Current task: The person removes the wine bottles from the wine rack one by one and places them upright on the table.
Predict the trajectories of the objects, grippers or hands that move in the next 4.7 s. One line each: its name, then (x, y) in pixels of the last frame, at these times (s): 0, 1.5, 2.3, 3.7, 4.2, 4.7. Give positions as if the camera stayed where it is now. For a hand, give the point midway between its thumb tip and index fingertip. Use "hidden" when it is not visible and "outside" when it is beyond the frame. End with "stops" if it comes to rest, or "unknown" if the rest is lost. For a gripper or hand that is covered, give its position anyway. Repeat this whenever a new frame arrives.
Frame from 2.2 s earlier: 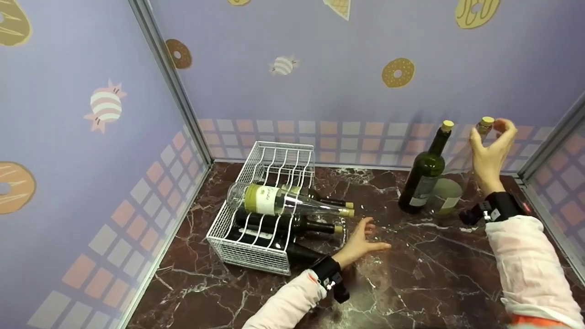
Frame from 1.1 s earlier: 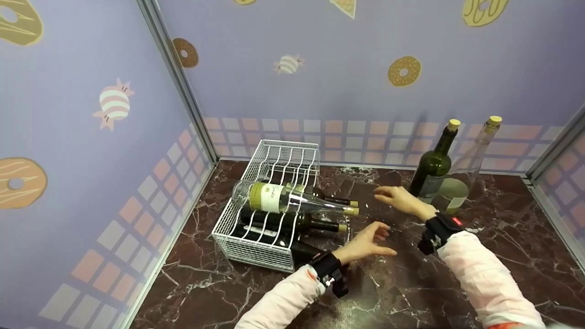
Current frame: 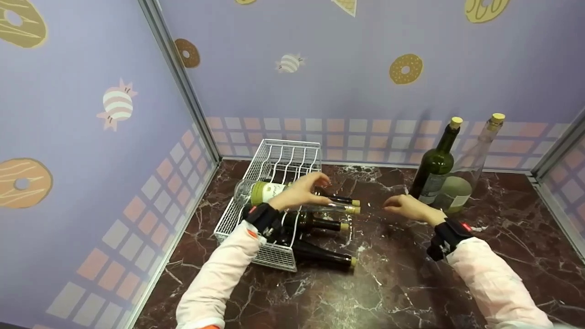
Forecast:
clear glass wine bottle with white and yellow label: (285, 198) (290, 198) (291, 199) (353, 193) (380, 197) (393, 191)
left hand: (327, 189) (275, 199) (274, 198) (329, 187) (355, 192) (370, 195)

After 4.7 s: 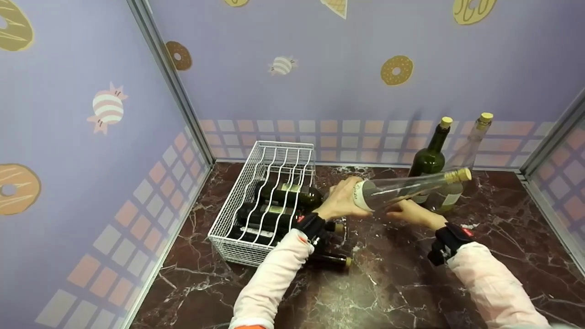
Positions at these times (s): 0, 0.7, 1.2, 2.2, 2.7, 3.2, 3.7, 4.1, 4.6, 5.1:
clear glass wine bottle with white and yellow label: (386, 191) (377, 184) (376, 187) (369, 197) (370, 198) (375, 198) (377, 200) (383, 202) (400, 200) (429, 197)
left hand: (363, 195) (367, 195) (371, 203) (366, 205) (368, 207) (374, 210) (375, 212) (379, 214) (375, 207) (373, 206)
right hand: (382, 209) (383, 210) (386, 207) (386, 164) (374, 154) (370, 154) (374, 154) (378, 159) (396, 160) (430, 156)

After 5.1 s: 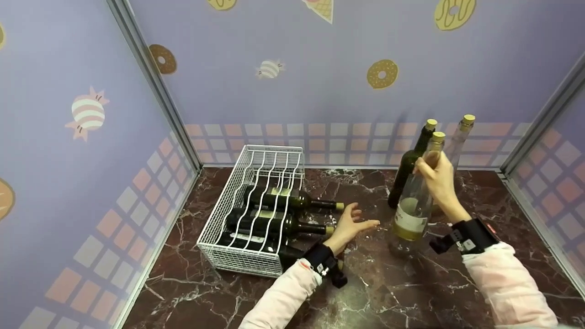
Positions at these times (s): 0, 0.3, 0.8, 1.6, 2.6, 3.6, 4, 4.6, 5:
clear glass wine bottle with white and yellow label: (417, 197) (429, 197) (444, 198) (448, 199) (449, 196) (451, 192) stops
left hand: (363, 208) (362, 209) (359, 211) (361, 213) (362, 215) (356, 203) (351, 201) (344, 198) (342, 203)
right hand: (417, 157) (432, 157) (451, 157) (460, 157) (460, 158) (466, 151) (469, 140) (380, 165) (346, 185)

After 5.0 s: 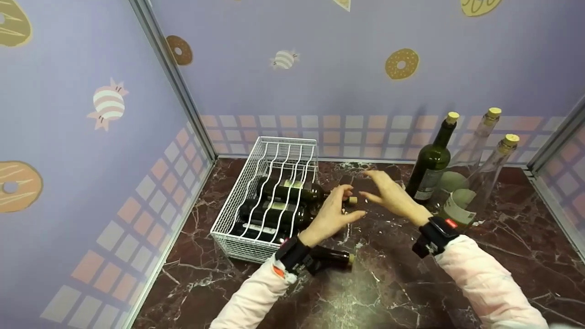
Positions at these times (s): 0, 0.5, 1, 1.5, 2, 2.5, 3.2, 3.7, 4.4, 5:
dark green wine bottle with cork: (300, 191) (300, 191) (300, 191) (300, 191) (300, 191) (300, 191) (313, 194) (325, 196) (342, 196) (351, 192)
left hand: (355, 198) (325, 229) (298, 248) (292, 255) stops
right hand: (360, 179) (350, 187) (342, 192) (337, 193) (327, 194) (328, 197) (339, 202) (352, 203) (372, 200) (384, 194)

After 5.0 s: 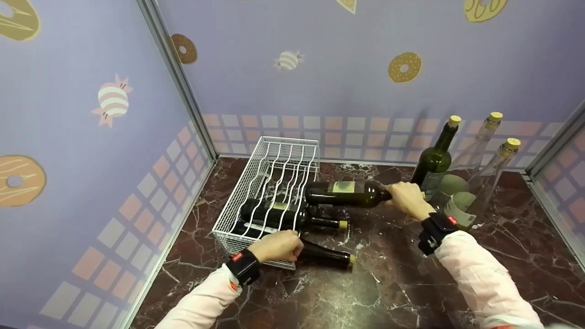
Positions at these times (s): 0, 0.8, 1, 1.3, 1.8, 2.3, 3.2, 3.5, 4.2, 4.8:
dark green wine bottle with cork: (354, 193) (369, 190) (373, 191) (377, 191) (383, 192) (382, 193) (386, 191) stops
left hand: (290, 254) (289, 254) (290, 253) (290, 254) (301, 249) (339, 217) (369, 187) (372, 191) (378, 194) (378, 196)
right hand: (385, 196) (400, 185) (405, 177) (407, 172) stops

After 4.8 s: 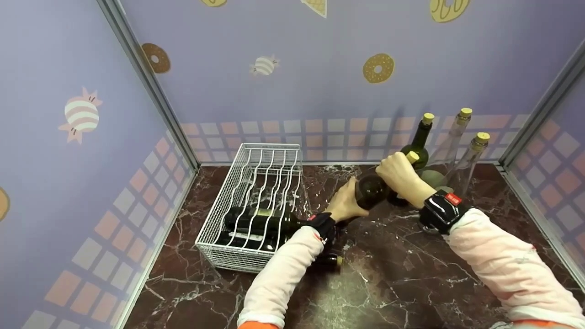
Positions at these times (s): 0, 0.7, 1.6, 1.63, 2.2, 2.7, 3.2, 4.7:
dark green wine bottle with cork: (370, 190) (370, 190) (362, 185) (362, 186) (361, 184) (368, 188) (403, 188) (414, 190)
right hand: (386, 169) (384, 169) (364, 165) (365, 165) (367, 154) (372, 154) (404, 149) (419, 150)

